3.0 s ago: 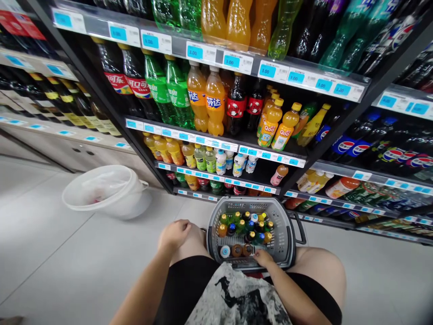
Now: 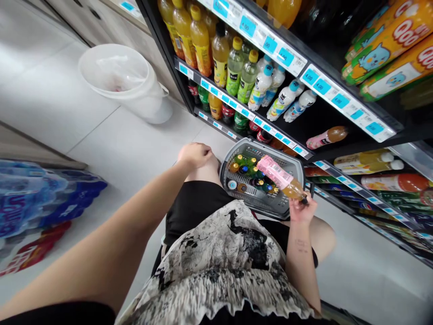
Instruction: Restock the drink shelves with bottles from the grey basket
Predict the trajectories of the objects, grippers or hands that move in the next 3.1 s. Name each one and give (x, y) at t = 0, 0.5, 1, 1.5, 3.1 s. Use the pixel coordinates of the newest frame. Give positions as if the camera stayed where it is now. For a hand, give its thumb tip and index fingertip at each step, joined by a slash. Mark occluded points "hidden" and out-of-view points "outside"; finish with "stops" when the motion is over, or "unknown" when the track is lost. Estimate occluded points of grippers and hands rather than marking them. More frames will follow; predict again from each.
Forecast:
pink-label tea bottle: (281, 178) (279, 190) (280, 186) (277, 185) hidden
right hand: (306, 197)/(304, 200) (293, 188)/(293, 193) (296, 184)/(293, 187) (284, 180)/(288, 185) unknown

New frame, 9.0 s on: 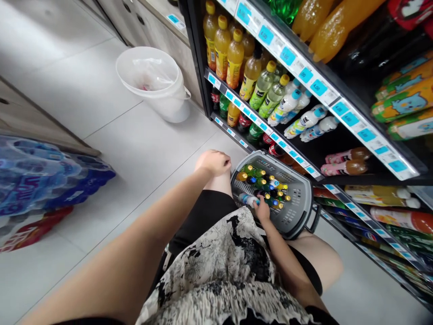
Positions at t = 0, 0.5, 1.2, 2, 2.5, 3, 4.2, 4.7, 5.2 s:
white bottle with blue cap: (250, 200) (263, 200) (290, 200) (321, 154) (315, 139) (318, 140) (313, 133) stops
left hand: (230, 163)/(228, 166) (233, 163)/(230, 166) (232, 162)/(228, 165) (228, 161)/(225, 165) (221, 160)/(219, 164) stops

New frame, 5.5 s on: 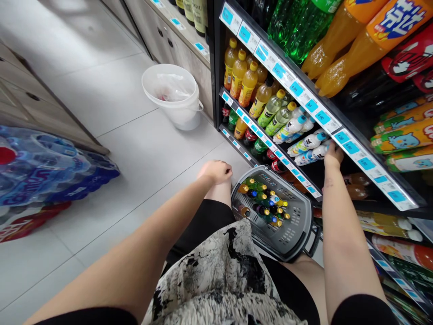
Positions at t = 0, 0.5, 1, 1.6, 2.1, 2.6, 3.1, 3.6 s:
left hand: (230, 172)/(228, 175) (233, 173)/(229, 176) (231, 173)/(228, 176) (231, 174)/(228, 175) (234, 179)/(231, 176) (226, 178)/(222, 176) (209, 174)/(209, 175) (213, 174)/(212, 175)
right hand: (333, 141)/(338, 140) (258, 205)/(277, 201) (245, 220)/(247, 215) (246, 221)/(245, 219) stops

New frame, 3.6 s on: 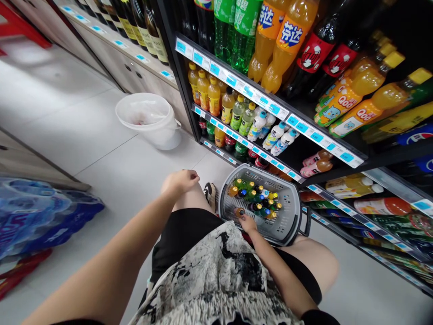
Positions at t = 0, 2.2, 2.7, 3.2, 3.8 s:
left hand: (197, 178)/(197, 180) (207, 175)/(207, 177) (206, 174)/(207, 176) (221, 173)/(220, 176) (229, 176)/(227, 176)

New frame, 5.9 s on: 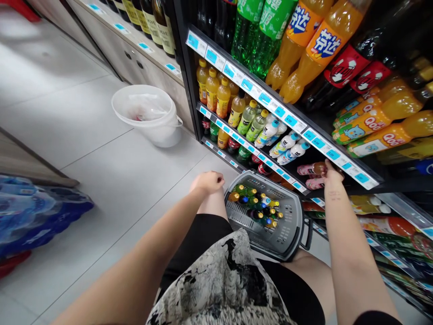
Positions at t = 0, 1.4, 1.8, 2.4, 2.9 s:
left hand: (222, 180)/(221, 184) (227, 181)/(225, 185) (231, 182)/(228, 185) (222, 180)/(221, 181) (216, 179)/(217, 181)

